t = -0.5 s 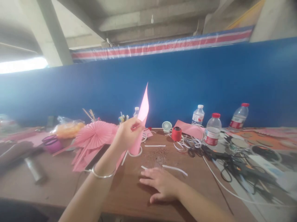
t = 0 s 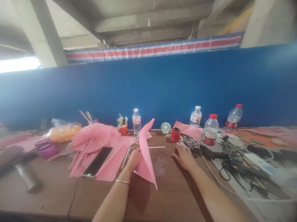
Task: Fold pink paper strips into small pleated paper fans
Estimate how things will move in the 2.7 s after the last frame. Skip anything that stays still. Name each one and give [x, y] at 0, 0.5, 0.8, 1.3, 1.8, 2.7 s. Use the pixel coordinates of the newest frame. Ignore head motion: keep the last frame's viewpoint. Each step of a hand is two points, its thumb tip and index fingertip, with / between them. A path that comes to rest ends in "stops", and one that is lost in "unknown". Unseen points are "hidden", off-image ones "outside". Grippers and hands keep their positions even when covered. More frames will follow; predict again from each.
pink paper sheet: [153, 144] [160, 156] [157, 160] [165, 167] [172, 177] [171, 183]
curved white strip: [182, 147] [185, 151] [187, 153] [191, 159] stops
right hand: [172, 154]/[173, 146] [179, 146]/[179, 142] [178, 146]/[179, 141] [169, 156]/[167, 146] [175, 148]/[172, 146] [169, 168]/[163, 160]

